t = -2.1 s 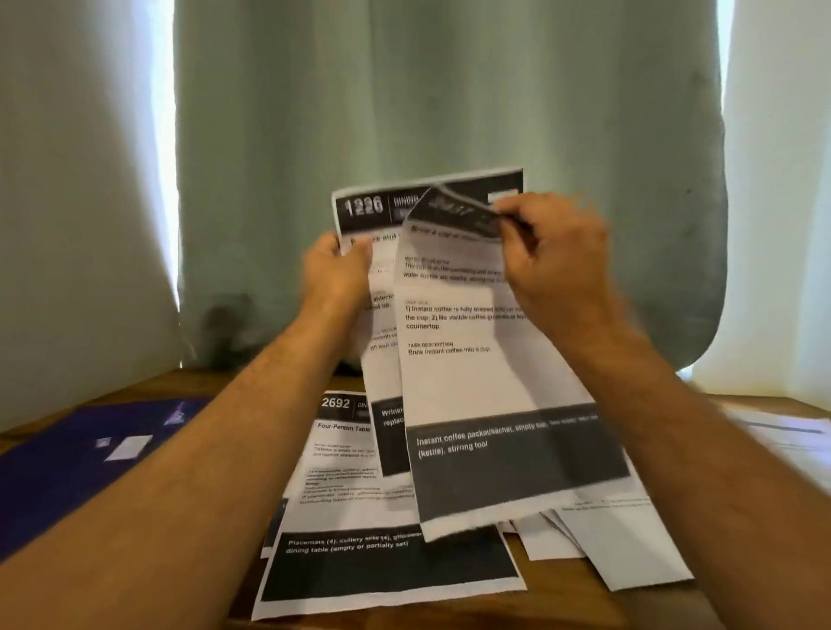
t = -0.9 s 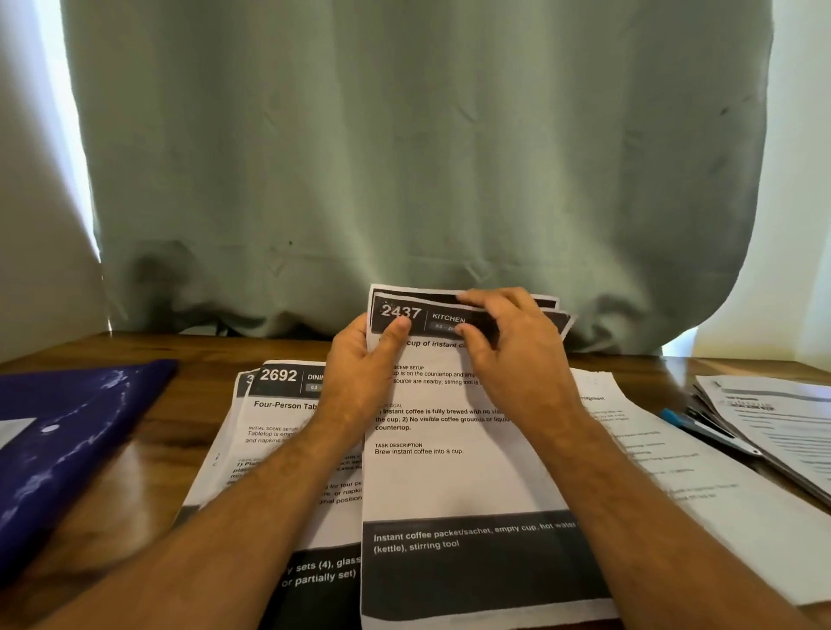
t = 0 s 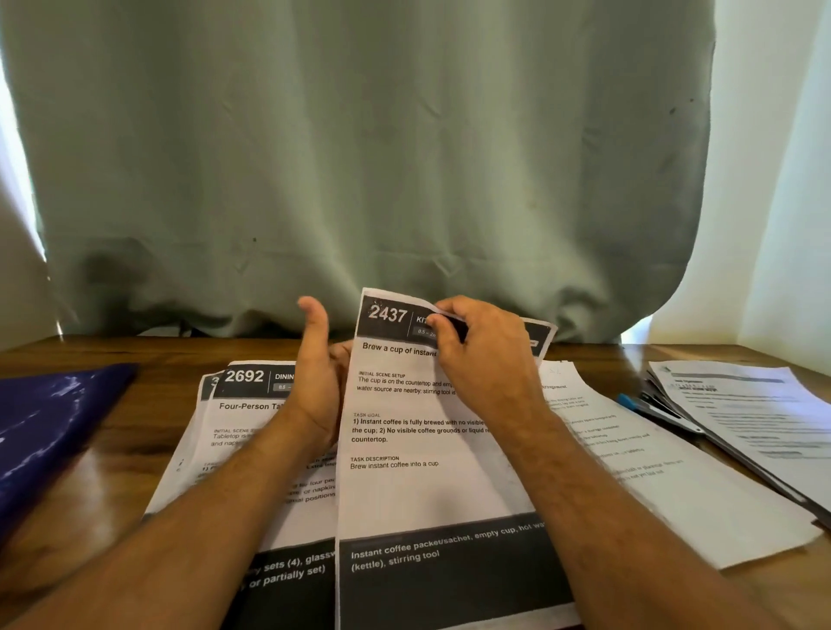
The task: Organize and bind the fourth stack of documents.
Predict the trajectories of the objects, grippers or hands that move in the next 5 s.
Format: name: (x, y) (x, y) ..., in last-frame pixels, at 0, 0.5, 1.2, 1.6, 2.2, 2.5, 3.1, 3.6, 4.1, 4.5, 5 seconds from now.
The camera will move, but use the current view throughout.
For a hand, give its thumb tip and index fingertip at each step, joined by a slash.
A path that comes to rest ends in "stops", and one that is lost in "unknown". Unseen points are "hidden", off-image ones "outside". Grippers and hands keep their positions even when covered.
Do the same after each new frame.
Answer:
paper stack topped by sheet 2437: (448, 457) (527, 378) (597, 500) (599, 500) (601, 492) (595, 495) stops
left hand: (328, 299)/(416, 356) (438, 411)/(446, 406) (482, 373)/(458, 366) (458, 361)/(455, 351) (489, 369)/(480, 349) (501, 369)/(496, 357) (471, 366)/(473, 352) (456, 394)/(439, 369) (496, 406)/(511, 379) (468, 372)/(450, 347) (469, 369)/(477, 365)
right hand: (436, 308)/(434, 310) (503, 208)/(495, 210) (573, 404)/(557, 405) (578, 393)/(564, 394) (570, 384)/(550, 332) (559, 389)/(536, 353) (557, 388)/(533, 344) (563, 399)/(541, 394) (565, 405)/(537, 344) (563, 408)/(538, 396) (567, 410)/(539, 358)

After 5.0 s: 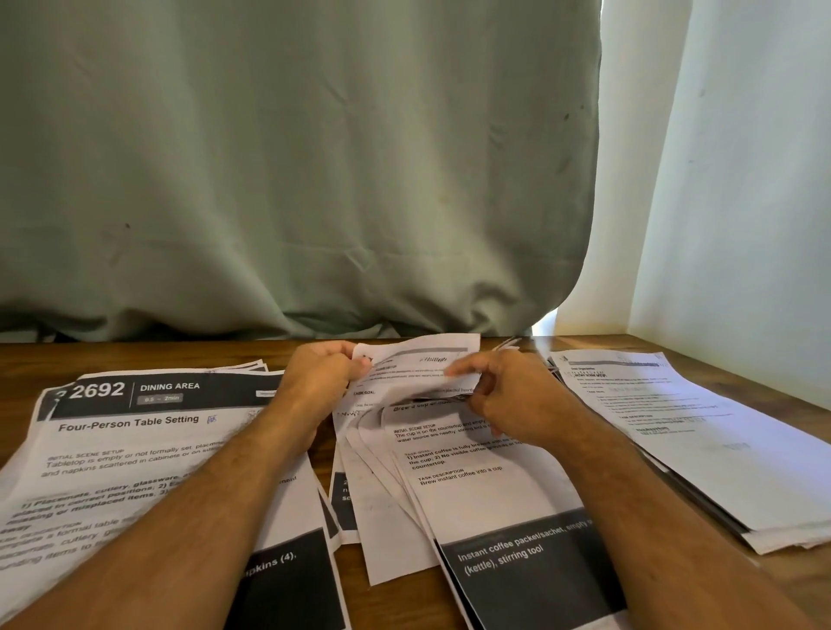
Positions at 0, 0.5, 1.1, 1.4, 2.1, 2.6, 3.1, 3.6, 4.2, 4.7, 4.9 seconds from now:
paper stack topped by sheet 2437: (496, 488) (496, 489) (496, 490) (497, 488) (497, 491) (494, 491) (486, 493) (480, 459) (529, 471) (466, 441) (400, 433)
printed Multi-Room sheet: hidden (396, 378) (400, 379) (405, 383) (410, 371) (399, 363) (401, 280) (354, 59) (344, 384) (334, 421) (293, 447)
left hand: (373, 366)/(381, 361) (372, 369)/(369, 352) (376, 386)/(351, 350) (394, 402)/(361, 382) (411, 361)/(396, 371) (347, 321)/(349, 321) (326, 199)/(338, 204) outside (263, 329)/(267, 329) (291, 335)/(307, 348) (308, 352)/(319, 367)
right hand: (470, 402)/(443, 351) (467, 406)/(442, 387) (470, 399)/(443, 387) (466, 394)/(445, 389) (468, 391)/(446, 388) (467, 390)/(444, 384) (467, 394)/(446, 384) (493, 348)/(487, 342) (545, 308)/(536, 313) (416, 286)/(416, 289) (349, 286)/(338, 286)

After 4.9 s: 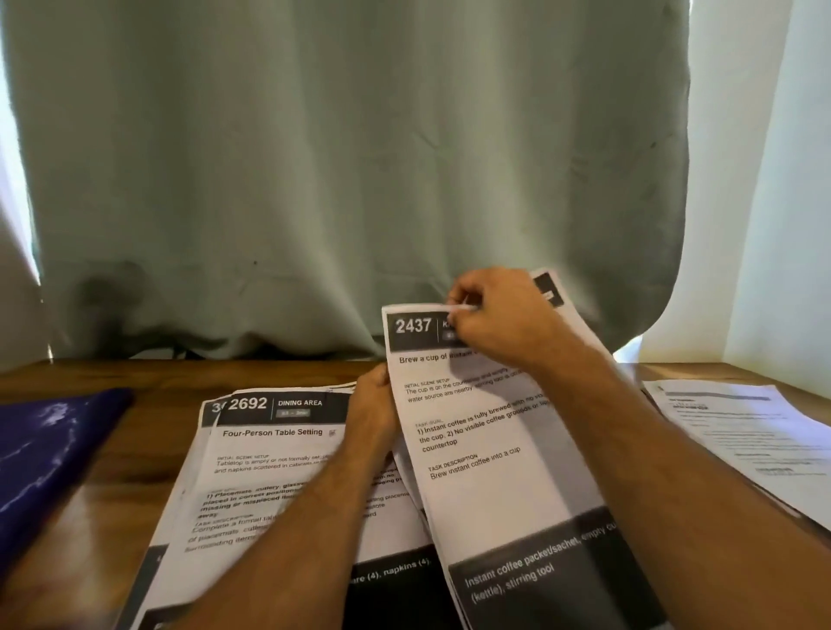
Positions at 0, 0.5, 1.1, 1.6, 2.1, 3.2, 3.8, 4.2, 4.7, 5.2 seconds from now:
paper stack topped by sheet 2437: (509, 455) (486, 460) (479, 452) (477, 455) (475, 460) (396, 513) stops
printed Multi-Room sheet: (403, 461) (417, 330) hidden hidden hidden hidden hidden hidden hidden hidden
printed sheet 1573: hidden hidden hidden hidden hidden hidden hidden hidden (305, 414) (292, 397)
left hand: (413, 375)/(424, 389) (398, 360)/(422, 365) (419, 352)/(426, 352) (408, 355)/(417, 352) (369, 335)/(372, 326) (315, 388)/(313, 403) (270, 418)/(265, 387) (288, 369)/(295, 410) (256, 421)/(224, 403) (248, 389)/(232, 373)
right hand: (459, 318)/(448, 317) (456, 339)/(453, 342) (456, 323)/(453, 317) (449, 326)/(440, 297) (454, 324)/(447, 329) (341, 419)/(327, 385) (351, 452)/(327, 444) (344, 442)/(318, 393) (345, 450)/(324, 435) (345, 443)/(325, 430)

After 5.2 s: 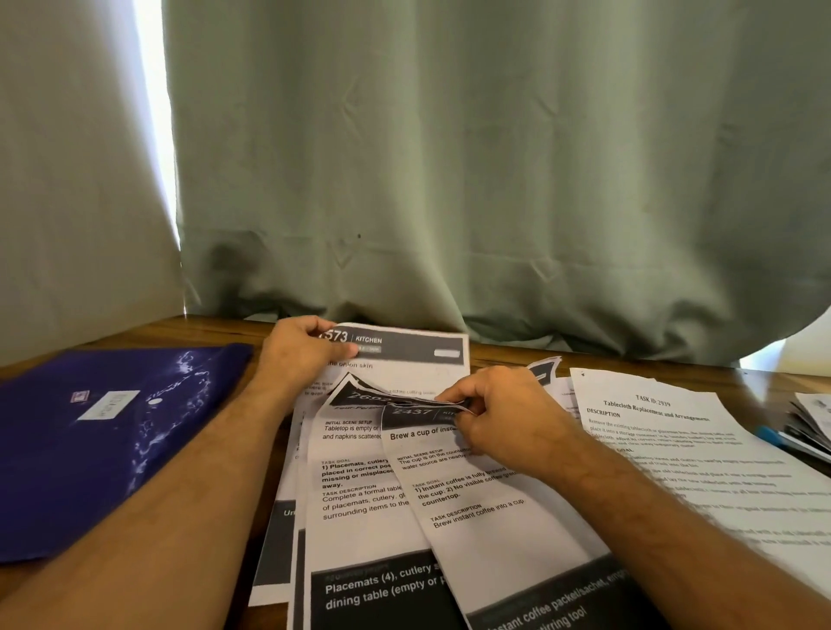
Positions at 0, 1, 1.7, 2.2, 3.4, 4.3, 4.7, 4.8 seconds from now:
paper stack topped by sheet 2437: (504, 500) (497, 487) (602, 395) (591, 428) (550, 446) (747, 448) (782, 537) (785, 556)
printed sheet 1573: (396, 366) (401, 306) (519, 131) (430, 445) (429, 498) hidden hidden hidden
left hand: (358, 353)/(344, 337) (350, 220)/(343, 213) outside (437, 351)/(433, 348) (482, 319)/(493, 320) (579, 427)/(588, 420) (597, 436)/(568, 432) (606, 408)/(561, 425)
right hand: (450, 417)/(431, 401) (455, 396)/(443, 380) (688, 222)/(675, 210) (578, 275)/(567, 270) (530, 302)/(534, 282) (651, 275)/(633, 289) (729, 395)/(718, 400) (732, 425)/(721, 424)

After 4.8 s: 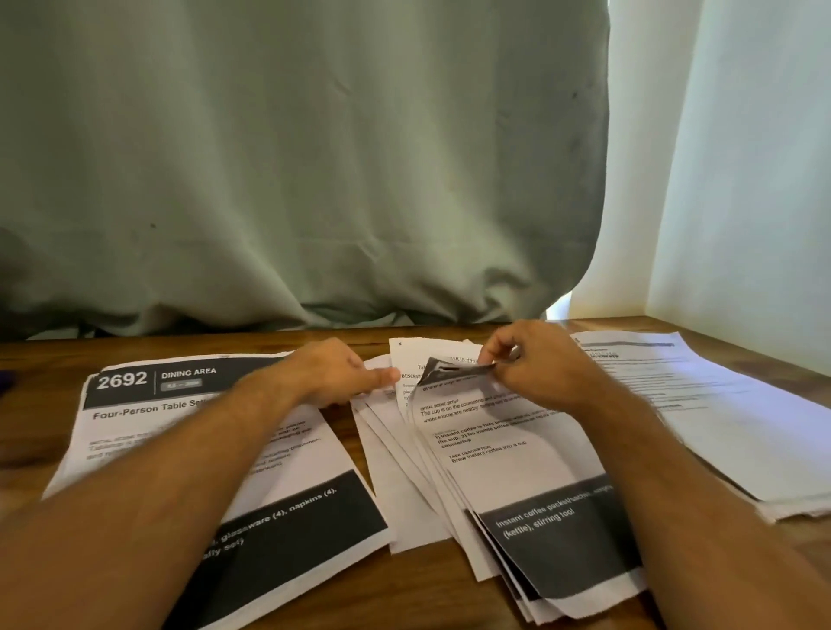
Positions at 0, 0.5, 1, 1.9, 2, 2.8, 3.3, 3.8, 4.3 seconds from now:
white sheet with thin gray header: hidden hidden hidden hidden hidden hidden hidden (437, 350) (420, 359)
left hand: (401, 374)/(370, 397) (380, 338)/(381, 347) (424, 348)/(423, 359) (397, 355)/(387, 341) (401, 353)/(400, 338) (404, 327)/(400, 338) (383, 342)/(382, 334) (396, 292)/(427, 353) (394, 370)/(352, 326)
right hand: (495, 370)/(481, 371) (494, 373)/(479, 369) (487, 372)/(469, 316) (485, 375)/(468, 363) (484, 375)/(468, 361) (482, 356)/(472, 351) (487, 356)/(477, 353) (484, 360)/(471, 355) (483, 368)/(471, 365)

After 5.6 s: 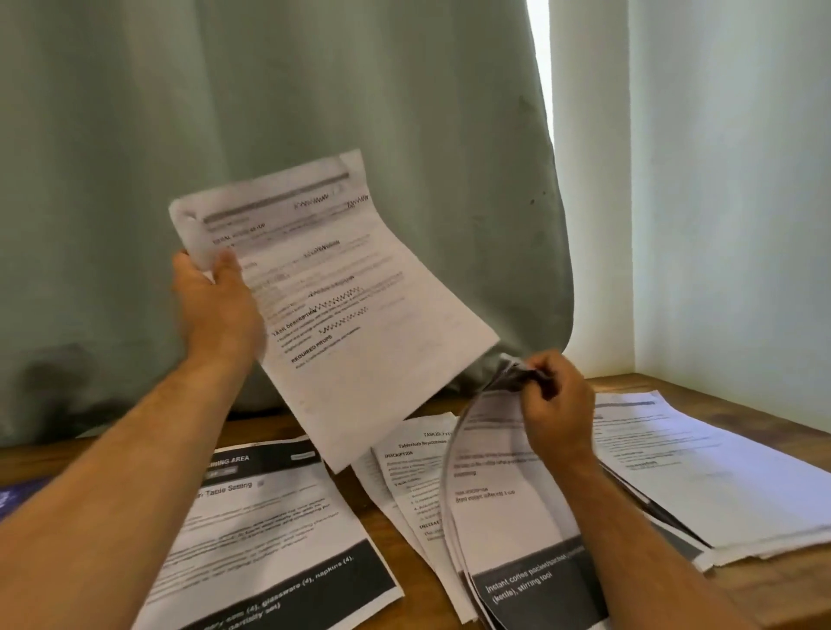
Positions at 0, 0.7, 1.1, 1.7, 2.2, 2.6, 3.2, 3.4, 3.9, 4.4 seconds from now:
paper stack topped by sheet 2437: (519, 500) (516, 498) (434, 470) (403, 471) (389, 417) (353, 354) (352, 336) (364, 373) stops
white sheet with thin gray header: (331, 305) (390, 488) (333, 427) hidden hidden hidden hidden hidden hidden hidden
left hand: (218, 243)/(224, 248) (331, 422)/(335, 423) (333, 415)/(353, 421) (342, 404)/(349, 408) (345, 412)/(358, 420) (309, 374)/(296, 360) (323, 362)/(312, 346) (328, 376)/(326, 373) (326, 386)/(324, 385) (324, 393)/(324, 386)
right hand: (525, 374)/(518, 375) (495, 361)/(494, 364) (396, 355)/(399, 361) (409, 377)/(430, 337) (430, 386)/(430, 389) (400, 376)/(401, 349) (379, 377)/(391, 351) (388, 373)/(394, 361) (391, 381)/(399, 368) (385, 391)/(394, 377)

